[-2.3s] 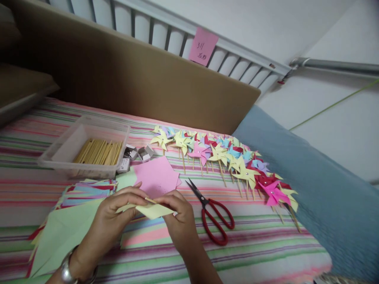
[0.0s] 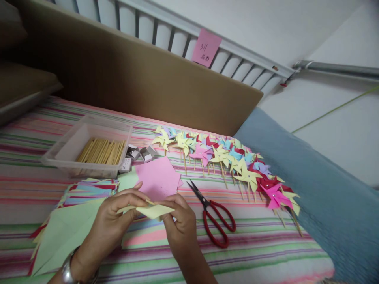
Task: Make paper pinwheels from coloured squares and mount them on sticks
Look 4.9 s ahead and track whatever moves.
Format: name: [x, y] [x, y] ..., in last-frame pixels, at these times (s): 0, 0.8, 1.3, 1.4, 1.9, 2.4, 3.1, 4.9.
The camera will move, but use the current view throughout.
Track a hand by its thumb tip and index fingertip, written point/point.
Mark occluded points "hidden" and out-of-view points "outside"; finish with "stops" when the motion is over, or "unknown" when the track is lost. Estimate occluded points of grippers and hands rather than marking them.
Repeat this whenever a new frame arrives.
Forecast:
yellow paper pinwheel on a stick: [150, 211] [154, 218] [154, 219] [154, 219] [155, 216] [156, 216] [156, 217] [163, 191]
right hand: [163, 209]/[153, 204] [160, 210]/[153, 206] [158, 214]/[152, 207] [158, 214]/[151, 207] [162, 212]/[155, 208] [160, 211]/[155, 209] [160, 212]/[155, 209] [191, 220]/[187, 218]

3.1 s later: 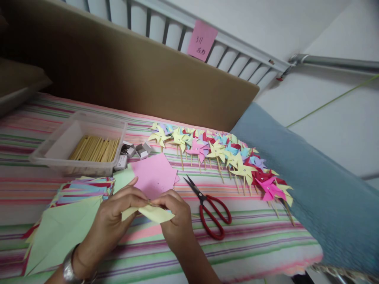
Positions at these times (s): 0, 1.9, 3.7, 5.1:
yellow paper pinwheel on a stick: [150, 213] [157, 186] [264, 186] [264, 186]
right hand: [156, 208]/[150, 205] [187, 215]/[183, 213] [281, 260]/[267, 247] [145, 242]/[135, 243]

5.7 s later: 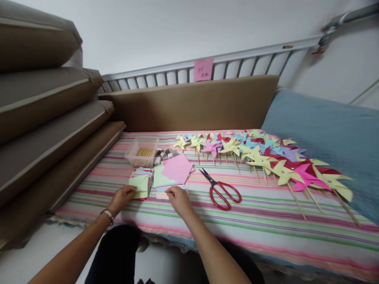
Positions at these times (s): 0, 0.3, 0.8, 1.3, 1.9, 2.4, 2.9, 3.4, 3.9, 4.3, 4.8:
light green paper square: [139, 184] [134, 177] [165, 199] [159, 200] [149, 195] [150, 189] [146, 189] [150, 191] [150, 192] [150, 193] [169, 223]
red-handled scissors: [217, 188] [217, 188] [217, 188] [217, 188] [215, 190] [211, 206] [185, 235] [182, 238] [183, 237] [184, 237] [189, 210]
left hand: [137, 191]/[137, 191] [133, 178]/[131, 179] [160, 196]/[161, 198] [159, 201]/[158, 197] [147, 197]/[147, 191] [149, 192]/[148, 187] [145, 193]/[145, 187] [148, 195]/[149, 190] unknown
right hand: [170, 193]/[165, 192] [170, 192]/[166, 190] [171, 191]/[168, 190] [197, 189]/[196, 186] [219, 198]/[219, 189] [205, 210]/[202, 198] [175, 238]/[173, 232] [170, 238]/[172, 239] [170, 237]/[172, 237] [177, 242]/[174, 237] [180, 217]/[180, 204]

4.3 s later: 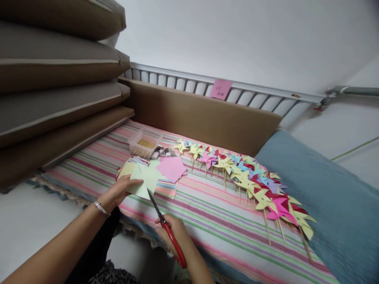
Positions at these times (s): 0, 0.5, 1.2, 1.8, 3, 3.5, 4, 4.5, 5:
light green paper square: [143, 180] [155, 210] [143, 177] [139, 179] [147, 197] [162, 196] [144, 181] stops
red-handled scissors: [165, 225] [178, 204] [169, 206] [161, 221] [176, 207] [172, 211] [167, 216] [163, 221] [162, 220]
left hand: [144, 181]/[145, 177] [155, 206]/[159, 203] [146, 181]/[146, 176] [141, 183]/[142, 179] [146, 199]/[149, 195] [157, 194]/[161, 193] [147, 184]/[146, 179] [142, 184]/[143, 179] [143, 185]/[144, 180]
right hand: [158, 228]/[156, 223] [168, 207]/[169, 197] [159, 208]/[160, 198] [152, 221]/[151, 222] [168, 212]/[168, 199] unknown

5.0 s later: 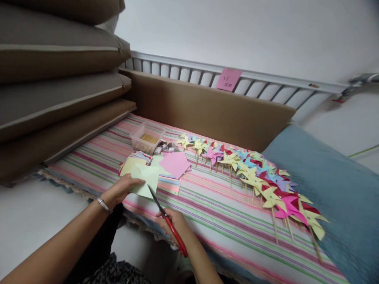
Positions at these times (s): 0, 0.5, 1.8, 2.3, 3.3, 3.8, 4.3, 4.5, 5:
light green paper square: [144, 180] hidden [161, 191] [142, 178] [144, 181] [144, 181] [145, 173] [151, 170] [175, 160]
red-handled scissors: [166, 219] [166, 220] [182, 200] [169, 217] [167, 219] [167, 220] [208, 206] [219, 200] [218, 200]
right hand: [154, 220]/[155, 218] [158, 223]/[157, 221] [173, 199]/[176, 190] [159, 217]/[159, 218] [158, 218]/[157, 221] [158, 221]/[158, 223] [208, 205]/[204, 196] [218, 200]/[221, 194] [186, 164]/[183, 165]

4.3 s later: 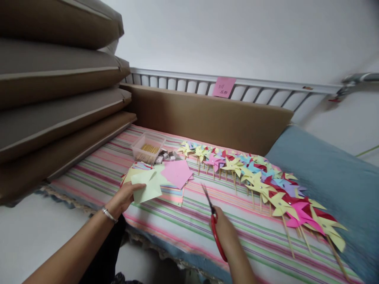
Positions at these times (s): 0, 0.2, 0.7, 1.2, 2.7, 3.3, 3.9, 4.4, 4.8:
light green paper square: [146, 185] [152, 182] [176, 170] [176, 173] [168, 170] [168, 165] [172, 170] [172, 170] [172, 174]
red-handled scissors: [214, 217] [225, 210] stops
left hand: [148, 185]/[147, 179] [151, 181]/[152, 177] [176, 171]/[178, 170] [170, 162]/[172, 164] [171, 168]/[171, 170] unknown
right hand: [213, 216]/[209, 207] [224, 211]/[227, 204] [187, 173]/[185, 174] [180, 169]/[180, 169] [178, 173]/[177, 168] [168, 176]/[166, 176] [174, 174]/[172, 176] [175, 175]/[174, 177] [179, 173]/[179, 172]

